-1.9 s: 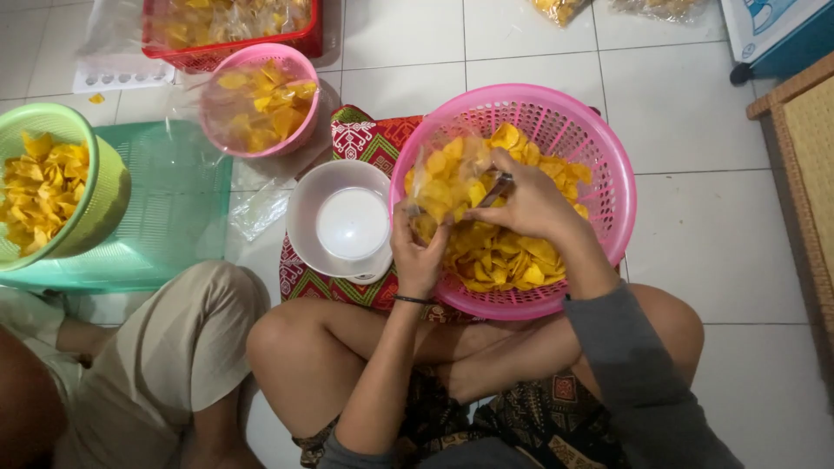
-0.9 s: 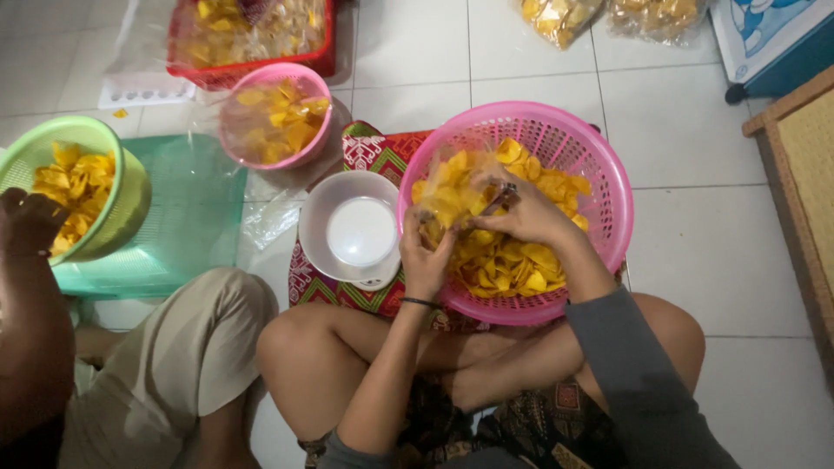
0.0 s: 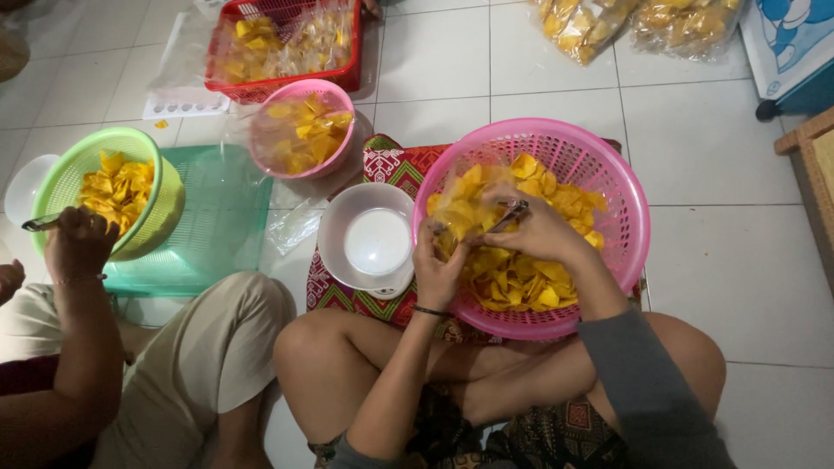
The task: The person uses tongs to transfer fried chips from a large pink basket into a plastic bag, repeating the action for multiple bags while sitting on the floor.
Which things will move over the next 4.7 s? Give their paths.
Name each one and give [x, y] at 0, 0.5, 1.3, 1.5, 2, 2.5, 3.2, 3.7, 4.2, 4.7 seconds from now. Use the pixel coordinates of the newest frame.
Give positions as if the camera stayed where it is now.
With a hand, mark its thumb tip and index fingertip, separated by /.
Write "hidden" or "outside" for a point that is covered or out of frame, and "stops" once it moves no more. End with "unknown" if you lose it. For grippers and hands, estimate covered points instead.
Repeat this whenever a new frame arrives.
metal tongs: [507, 218] [544, 204] [539, 224] [539, 216] [499, 251] [505, 241] [573, 209] [529, 236] [523, 248] [546, 203]
right hand: [481, 242]/[482, 199] [518, 226]/[529, 197] [524, 246]/[526, 220] [516, 239]/[531, 215] [480, 275]/[499, 266] [492, 266]/[497, 238] [550, 227]/[563, 203] [506, 254]/[535, 225] [506, 269]/[524, 234] [526, 229]/[534, 217]

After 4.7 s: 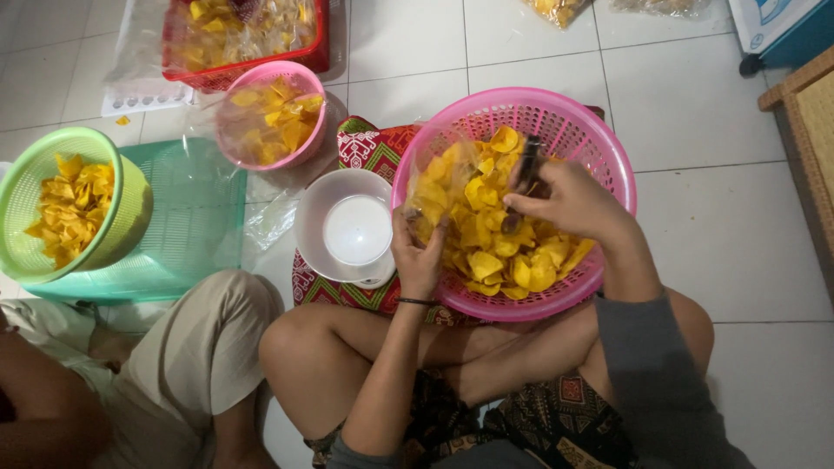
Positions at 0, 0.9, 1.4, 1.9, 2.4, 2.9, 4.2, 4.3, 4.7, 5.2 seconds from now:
metal tongs: [524, 180] [544, 187] [531, 231] [493, 221] [476, 216] [534, 155] [537, 146] [539, 142] [527, 149] [626, 119]
small clear plastic bag of chips: [438, 188] [437, 189] [437, 188] [432, 186] [410, 185] [400, 188] [411, 188] [411, 190] [431, 193] [453, 196]
left hand: [442, 217]/[422, 202] [444, 220]/[421, 203] [442, 221]/[421, 200] [443, 214]/[421, 197] [429, 209]/[409, 198] [418, 206]/[404, 200] [426, 213]/[406, 202] [424, 215]/[406, 204] [437, 218]/[415, 206] [452, 228]/[437, 207]
right hand: [505, 209]/[513, 196] [525, 218]/[525, 171] [512, 263]/[502, 204] [490, 251]/[484, 203] [468, 249]/[461, 196] [505, 178]/[522, 135] [509, 166]/[525, 118] [512, 156]/[526, 124] [508, 165]/[523, 132] [618, 113]/[632, 105]

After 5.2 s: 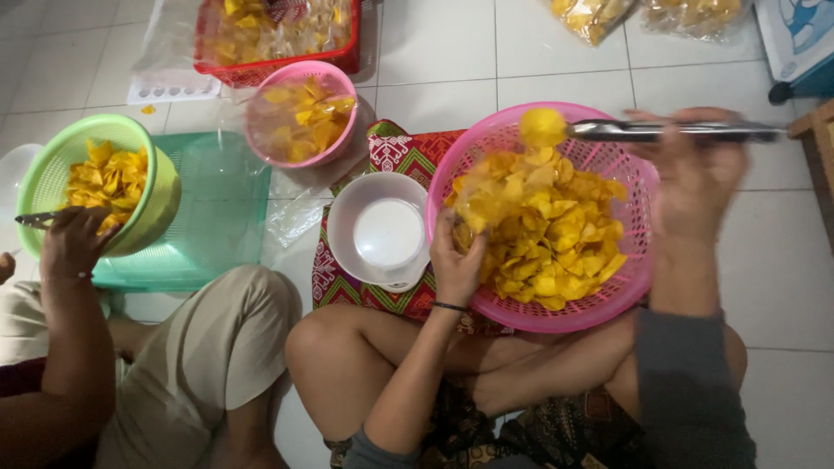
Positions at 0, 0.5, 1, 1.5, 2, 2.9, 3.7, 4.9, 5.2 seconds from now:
metal tongs: [671, 132] [695, 187] [744, 210] [583, 210] [572, 207] [679, 183] [570, 202] [580, 188] [571, 200]
small clear plastic bag of chips: [482, 199] [491, 198] [481, 196] [494, 200] [501, 209] [474, 193] [436, 213] stops
left hand: [478, 231]/[464, 210] [481, 232]/[463, 211] [473, 225]/[454, 200] [487, 230]/[463, 206] [497, 234]/[473, 207] [476, 228]/[455, 206] [472, 225]/[444, 205] stops
right hand: [664, 125]/[679, 118] [647, 194]/[678, 170] [722, 205]/[751, 188] [558, 216]/[563, 202] [541, 237]/[537, 168] [630, 152]/[647, 155] [552, 230]/[554, 198] [564, 214]/[582, 173] [544, 232]/[554, 199]

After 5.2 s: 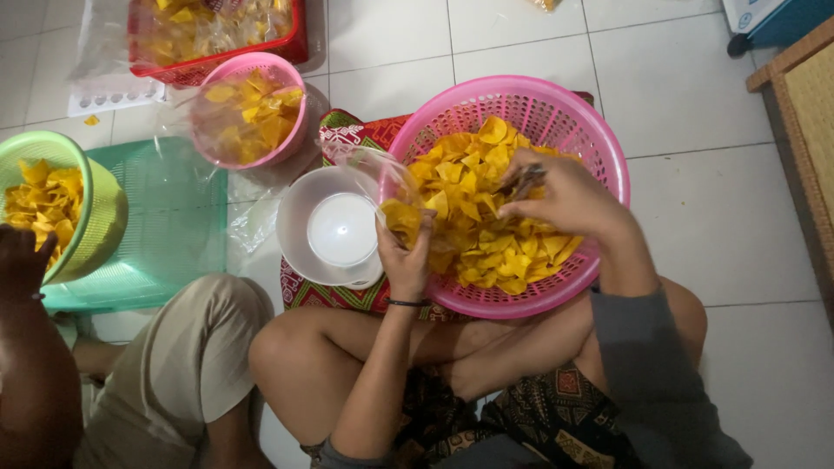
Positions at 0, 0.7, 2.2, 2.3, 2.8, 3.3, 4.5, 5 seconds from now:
metal tongs: [524, 185] [497, 193] [631, 131] [618, 137] [604, 147] [604, 106] [545, 122] [556, 107]
small clear plastic bag of chips: [394, 208] [374, 215] [452, 182] [454, 180] [452, 181] [286, 173] [344, 201] [344, 201]
left hand: [426, 219]/[403, 202] [415, 219]/[391, 207] [452, 221]/[426, 196] [453, 220]/[426, 192] [458, 219]/[423, 192] [335, 184]/[290, 177] [388, 299]/[345, 265] [392, 314]/[360, 285]
right hand: [500, 221]/[507, 185] [481, 232]/[485, 199] [587, 135]/[624, 114] [566, 145]/[602, 120] [557, 161]/[595, 128] [568, 107]/[602, 88] [517, 133]/[537, 107] [526, 123]/[552, 84]

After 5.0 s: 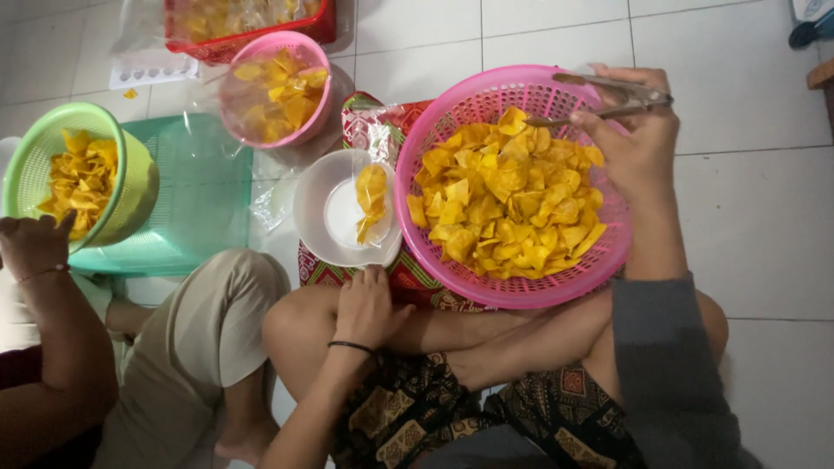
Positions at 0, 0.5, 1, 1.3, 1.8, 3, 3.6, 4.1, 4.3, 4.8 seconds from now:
metal tongs: [606, 102] [612, 105] [597, 101] [574, 119] [587, 119] [686, 85] [663, 97] [646, 100] [620, 115] [587, 155]
small clear plastic bag of chips: [373, 194] [373, 194] [357, 169] [386, 173] [458, 177] [499, 171] [506, 177] [491, 176] [452, 175] [314, 262]
left hand: [412, 307]/[382, 275] [376, 255]/[364, 244] [378, 198]/[347, 184] [419, 184]/[391, 146] [473, 198]/[474, 167] [506, 223]/[518, 195] [510, 229]/[522, 201] [502, 212]/[489, 163] [466, 194]/[458, 161] [300, 244]/[286, 231]
right hand: [570, 118]/[604, 76] [593, 99]/[609, 89] [565, 106]/[595, 89] [546, 126]/[577, 89] [584, 116]/[595, 100] [715, 89]/[703, 73] [693, 94]/[676, 78] [676, 91]/[657, 79] [636, 101]/[631, 92] [624, 141]/[621, 139]

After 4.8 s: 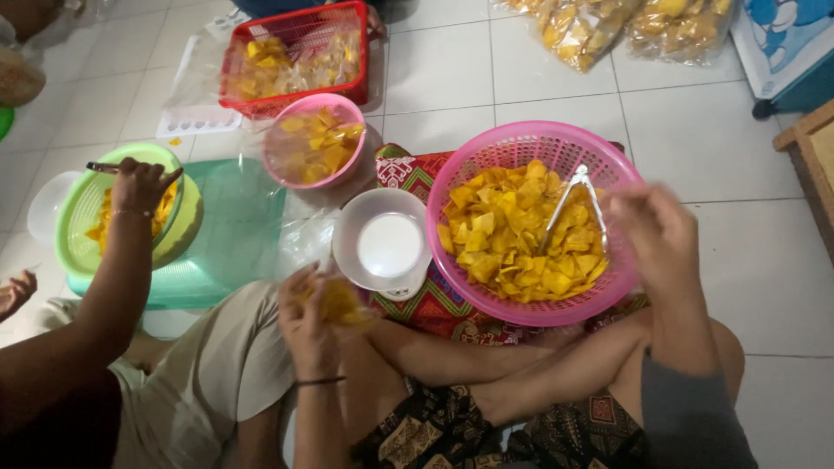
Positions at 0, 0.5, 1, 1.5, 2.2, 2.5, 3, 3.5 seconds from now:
small clear plastic bag of chips: [334, 302] [268, 357] [278, 345] [279, 338] [268, 312] [278, 299] [295, 297] [295, 156]
left hand: [322, 286]/[310, 273] [221, 361]/[239, 337] [236, 344]/[253, 318] [232, 342]/[265, 325] [229, 305]/[234, 304] [254, 292]/[256, 290] [266, 285]/[269, 291] [248, 145]/[247, 150]
right hand: [611, 201]/[609, 200] [471, 318]/[469, 328] [472, 325]/[469, 336] [475, 316]/[472, 332] [491, 321]/[500, 330] [482, 328]/[482, 333] [472, 327]/[478, 333] [481, 332]/[500, 354]

